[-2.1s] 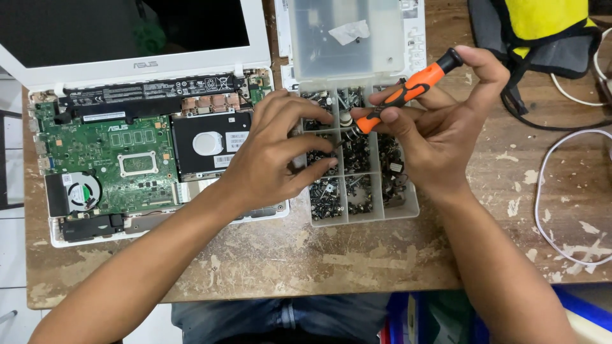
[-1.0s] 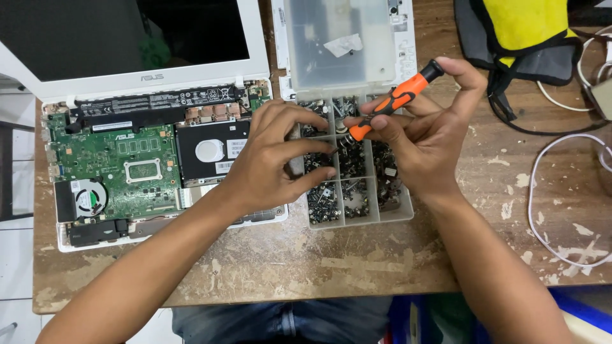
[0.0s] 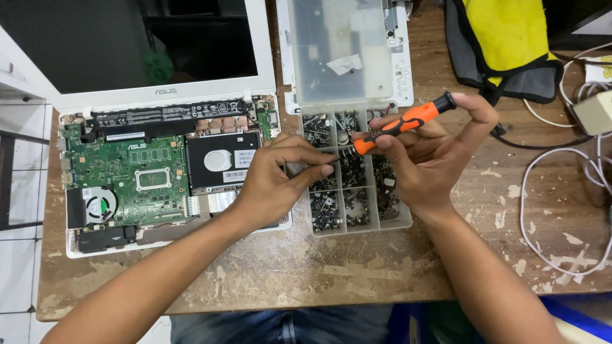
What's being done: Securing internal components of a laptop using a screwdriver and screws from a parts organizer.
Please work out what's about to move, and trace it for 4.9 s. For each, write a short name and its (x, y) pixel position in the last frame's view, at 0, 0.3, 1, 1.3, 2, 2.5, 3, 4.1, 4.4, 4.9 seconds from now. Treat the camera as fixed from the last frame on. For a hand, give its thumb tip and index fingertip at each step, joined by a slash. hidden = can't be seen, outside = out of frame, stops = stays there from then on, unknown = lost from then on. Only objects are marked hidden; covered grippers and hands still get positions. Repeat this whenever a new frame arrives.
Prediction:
orange and black screwdriver: (403, 123) (399, 131) (397, 133) (329, 138) (182, 171) (176, 177) (162, 196) (201, 181) (186, 175) (174, 173)
left hand: (331, 172)/(334, 160) (329, 169)/(331, 159) (329, 177)/(328, 150) (243, 151)/(237, 140) (181, 187)/(181, 170) (180, 188)/(177, 172) (183, 190)/(181, 175) (182, 202)/(169, 164) (192, 198)/(187, 154) (165, 189)/(154, 132)
right hand: (384, 132)/(446, 108) (377, 141)/(443, 119) (377, 139)/(442, 122) (316, 144)/(371, 124) (185, 185)/(183, 146) (183, 188)/(170, 160) (175, 203)/(148, 198) (200, 196)/(193, 178) (190, 193)/(181, 179) (180, 199)/(152, 182)

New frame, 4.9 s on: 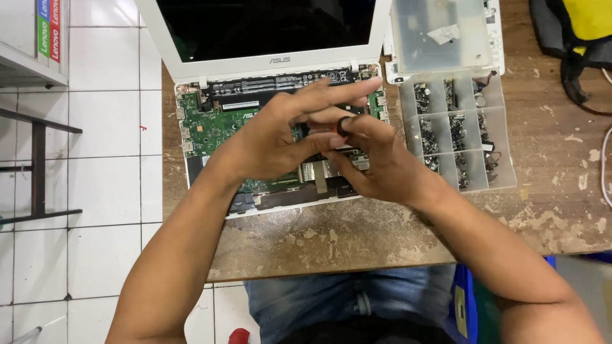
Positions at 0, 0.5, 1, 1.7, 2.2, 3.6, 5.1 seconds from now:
orange and black screwdriver: (343, 128) (341, 132) (337, 135) (333, 134) (333, 141) (539, 83) (487, 103)
left hand: (348, 141)/(369, 80) (361, 144)/(376, 68) (361, 148)/(365, 89) (358, 154)/(361, 80) (296, 76)/(329, 76) (401, 134)/(440, 113) (399, 135)/(431, 114)
right hand: (329, 157)/(344, 132) (341, 149)/(357, 133) (332, 156)/(337, 130) (329, 156)/(346, 136) (317, 161)/(336, 147) (495, 100)/(593, 70) (457, 126)/(521, 91)

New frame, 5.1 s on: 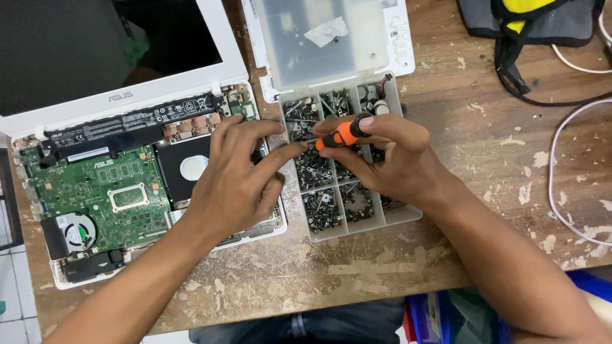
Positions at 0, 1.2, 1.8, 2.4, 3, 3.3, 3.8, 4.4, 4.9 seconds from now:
orange and black screwdriver: (341, 136) (385, 104) (360, 139) (347, 135) (348, 132) (351, 127) (378, 99) stops
left hand: (272, 169)/(296, 146) (317, 172)/(315, 160) (293, 195)/(308, 171) (293, 192)/(306, 169) (286, 180)/(301, 154) (285, 180)/(302, 153) (327, 181)/(318, 150) (327, 180)/(318, 164) (329, 181)/(318, 167)
right hand: (327, 158)/(359, 128) (354, 118)/(426, 79) (340, 148)/(391, 134) (329, 155)/(368, 127) (332, 154)/(370, 122) (333, 147)/(376, 114) (358, 116)/(413, 67) (364, 122)/(415, 66) (366, 123)/(416, 68)

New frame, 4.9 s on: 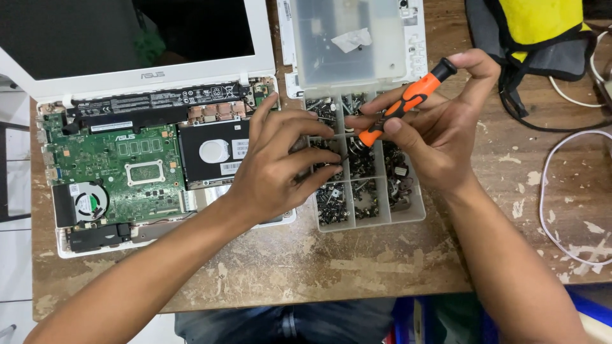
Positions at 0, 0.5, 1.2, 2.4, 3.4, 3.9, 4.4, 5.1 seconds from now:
orange and black screwdriver: (405, 103) (406, 101) (446, 99) (420, 137) (421, 141) (422, 141) (426, 143) (414, 149)
left hand: (344, 175)/(336, 160) (340, 169)/(335, 159) (330, 173)/(337, 156) (352, 245)/(370, 199) (365, 251)/(367, 194) (366, 259)/(372, 188) (367, 265)/(368, 191) (369, 261)/(364, 194)
right hand: (389, 121)/(443, 74) (388, 119)/(442, 73) (427, 94)/(486, 70) (401, 141)/(420, 104) (405, 139)/(422, 105) (407, 139)/(426, 103) (409, 141)/(428, 107) (394, 147)/(409, 118)

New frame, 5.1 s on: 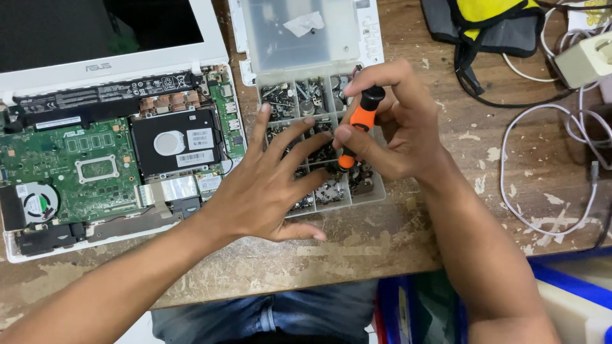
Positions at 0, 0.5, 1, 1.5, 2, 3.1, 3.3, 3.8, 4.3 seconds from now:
orange and black screwdriver: (360, 124) (354, 130) (353, 132) (343, 140) (337, 145) (372, 106) stops
left hand: (328, 242)/(325, 177) (330, 239)/(318, 183) (331, 239)/(315, 187) (327, 239)/(319, 174) (304, 186)/(306, 175) (325, 194)/(319, 173) (325, 193)/(314, 178) stops
right hand: (341, 124)/(351, 92) (331, 133)/(345, 103) (330, 135)/(340, 109) (319, 148)/(329, 123) (314, 154)/(322, 135) (362, 90)/(381, 64) stops

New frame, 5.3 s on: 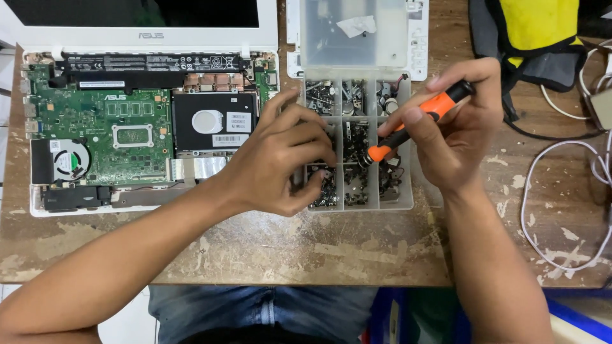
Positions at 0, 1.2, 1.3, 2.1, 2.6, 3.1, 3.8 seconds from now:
orange and black screwdriver: (418, 120) (361, 165) (359, 166) (359, 165) (390, 141) (401, 130) (382, 153)
left hand: (324, 174)/(331, 168) (306, 182)/(311, 188) (307, 182)/(311, 188) (307, 179)/(308, 186) (317, 183)/(323, 180) (333, 185)/(331, 180) (317, 182)/(322, 183)
right hand: (409, 107)/(433, 91) (338, 175)/(353, 152) (337, 177)/(352, 154) (338, 174)/(354, 151) (374, 134)/(398, 120) (389, 116)/(412, 104) (364, 150)/(382, 137)

